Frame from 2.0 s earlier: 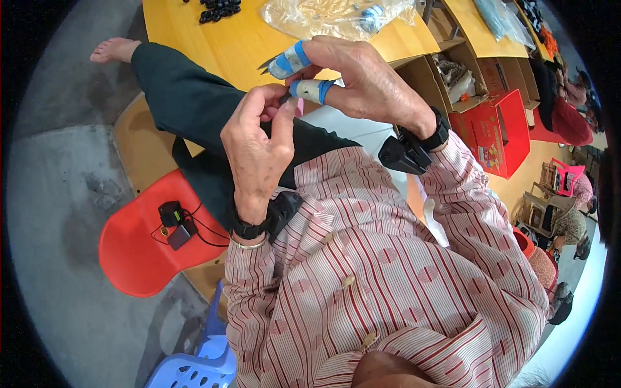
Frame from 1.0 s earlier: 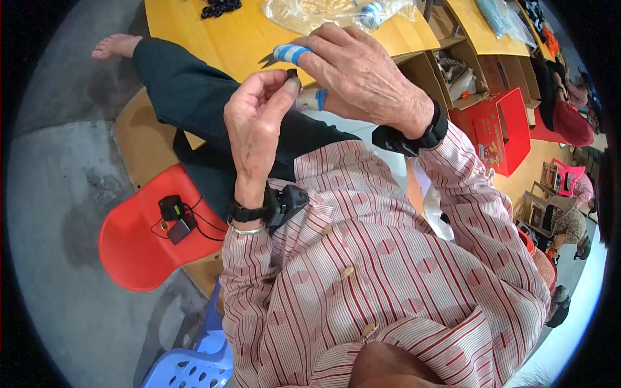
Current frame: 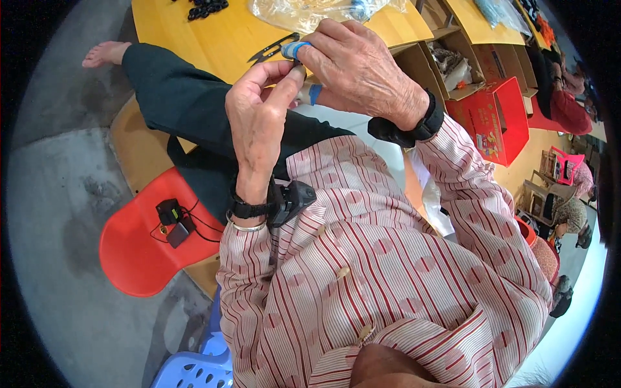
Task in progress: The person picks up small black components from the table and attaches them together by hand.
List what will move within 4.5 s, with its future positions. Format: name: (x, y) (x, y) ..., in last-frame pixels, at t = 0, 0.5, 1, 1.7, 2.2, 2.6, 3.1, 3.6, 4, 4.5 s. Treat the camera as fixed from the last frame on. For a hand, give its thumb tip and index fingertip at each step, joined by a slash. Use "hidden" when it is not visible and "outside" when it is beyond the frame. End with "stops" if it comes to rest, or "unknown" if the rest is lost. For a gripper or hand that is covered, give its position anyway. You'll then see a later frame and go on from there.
small black round component: (297, 63) (302, 67) (305, 74) (310, 83) (309, 83) (311, 81) (313, 81) (312, 85) (312, 92) (316, 96)
left hand: (297, 70)/(297, 69) (303, 71)/(303, 71) (306, 74)/(308, 74) (302, 81)/(306, 77) (307, 83)/(306, 80) (309, 81)/(310, 83) (308, 82)/(312, 85) (304, 85)/(300, 79) (335, 129)/(318, 62) (331, 130)/(326, 67)
right hand: (315, 81)/(308, 57) (319, 85)/(313, 62) (320, 88)/(320, 70) (320, 94)/(318, 72) (320, 93)/(318, 73) (318, 96)/(322, 75) (323, 95)/(323, 76) (318, 100)/(320, 78) (313, 109)/(321, 82) (319, 113)/(332, 89)

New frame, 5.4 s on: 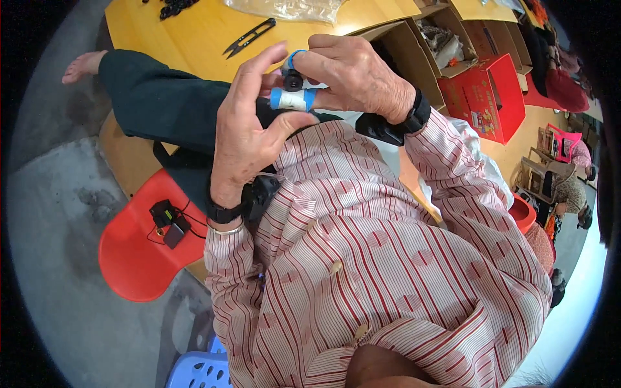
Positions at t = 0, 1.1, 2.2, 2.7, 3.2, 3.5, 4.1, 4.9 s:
small black round component: hidden hidden hidden hidden hidden (208, 48) (218, 52) (228, 49)
left hand: (313, 119)/(285, 52) (274, 106)/(272, 81) (272, 101)/(270, 79) (203, 40)/(210, 37) (189, 47)/(198, 42) (193, 46)/(203, 42) (204, 48)/(210, 44) (211, 47)/(216, 44)
right hand: (299, 95)/(307, 72) (457, 32)/(460, 28) outside outside (207, 2)/outside (218, 57)/(205, 33) outside outside

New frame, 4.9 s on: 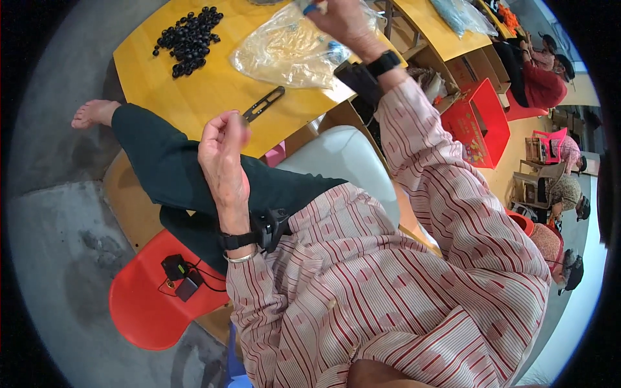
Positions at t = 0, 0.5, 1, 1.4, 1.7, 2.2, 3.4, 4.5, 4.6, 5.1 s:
small black round component: (244, 121) (241, 124) (240, 123) (240, 122) (229, 125) (227, 127) (239, 132) (253, 141) (252, 143) (251, 146)
right hand: (300, 17)/(293, 5) (315, 37)/(311, 28) (299, 36)/(293, 28) (292, 42)/(286, 33) (290, 45)/(291, 37) (250, 103)/(231, 79) (253, 126)/(238, 106) (256, 122)/(224, 112) stops

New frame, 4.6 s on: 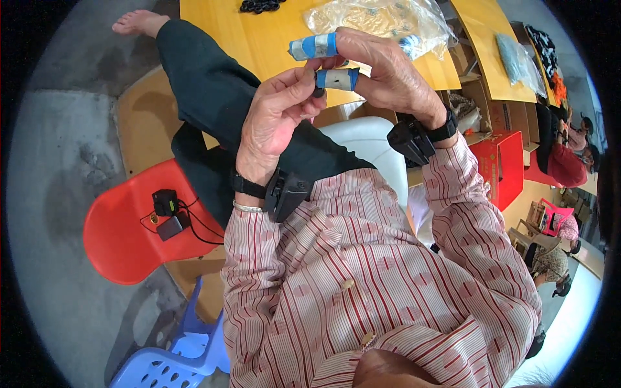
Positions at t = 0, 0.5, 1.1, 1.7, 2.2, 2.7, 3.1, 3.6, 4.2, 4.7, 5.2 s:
small black round component: (318, 91) (316, 94) (321, 102) (311, 85) (318, 87) (322, 89) (321, 85) (318, 83) (332, 91) (345, 102) (321, 80)
left hand: (305, 73)/(318, 83) (303, 78)/(315, 88) (313, 82)/(322, 97) (301, 78)/(319, 72) (306, 85)/(320, 73) (307, 82)/(322, 71) (317, 88)/(319, 72) (323, 87)/(320, 77) (338, 98)/(333, 87) (349, 110)/(343, 97) (327, 83)/(321, 74)
right hand: (329, 74)/(306, 50) (334, 72)/(312, 47) (337, 92)/(318, 60) (343, 78)/(329, 51) (335, 85)/(321, 61) (337, 78)/(321, 54) (335, 75)/(321, 55) (352, 86)/(333, 66) (328, 6)/outside (313, 2)/outside (329, 18)/(323, 2)

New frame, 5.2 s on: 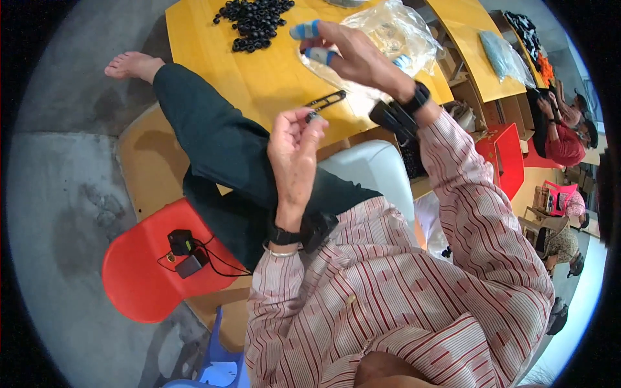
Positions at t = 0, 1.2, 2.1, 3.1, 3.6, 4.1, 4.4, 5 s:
small black round component: (312, 117) (286, 105) (311, 112) (318, 117) (319, 120) (318, 109) (322, 112) (329, 121)
small black round component: hidden (305, 115) (323, 111) (323, 115) (322, 117) (319, 108) (323, 111) (329, 119)
left hand: (318, 120)/(312, 111) (294, 107)/(288, 100) (317, 118)/(312, 105) (321, 121)/(316, 111) (324, 123)/(319, 115) (319, 118)/(319, 111) (323, 118)/(325, 112) (330, 124)/(330, 119)
right hand: (312, 53)/(304, 38) (315, 114)/(308, 94) (337, 108)/(330, 88) (354, 104)/(339, 98) (342, 117)/(333, 99) (334, 123)/(334, 97) (326, 142)/(332, 104) (327, 140)/(336, 112)

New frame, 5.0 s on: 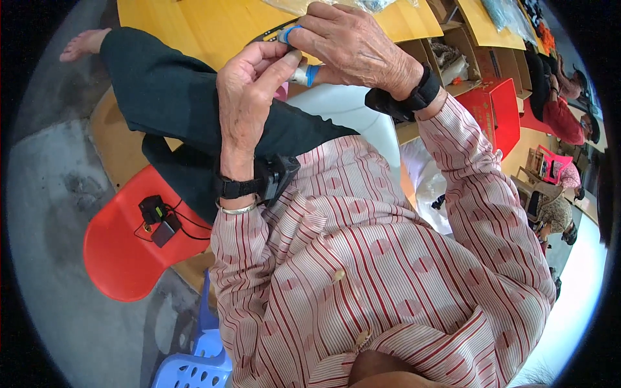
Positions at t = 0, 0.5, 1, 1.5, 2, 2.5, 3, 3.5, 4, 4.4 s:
small black round component: (291, 51) (295, 60) (291, 64) (295, 63) (295, 62) (298, 68) (297, 63) (293, 66) (293, 68) hidden
small black round component: (292, 49) (296, 56) (293, 58) (294, 57) (295, 54) (298, 64) (302, 58) (297, 62) (296, 65) hidden
left hand: (291, 54)/(293, 50) (288, 55)/(294, 57) (281, 55)/(290, 58) (288, 56)/(294, 54) (287, 51)/(295, 51) (294, 63)/(298, 64) (303, 71)/(301, 61) (300, 72)/(297, 62) (302, 72)/(299, 67) (305, 73)/(297, 67)
right hand: (291, 76)/(300, 40) (302, 70)/(298, 46) (304, 74)/(299, 50) (306, 71)/(300, 48) (307, 68)/(304, 46) (311, 77)/(310, 56) (309, 80)/(311, 54) (307, 79)/(305, 54) (309, 85)/(309, 61) (313, 81)/(309, 58)

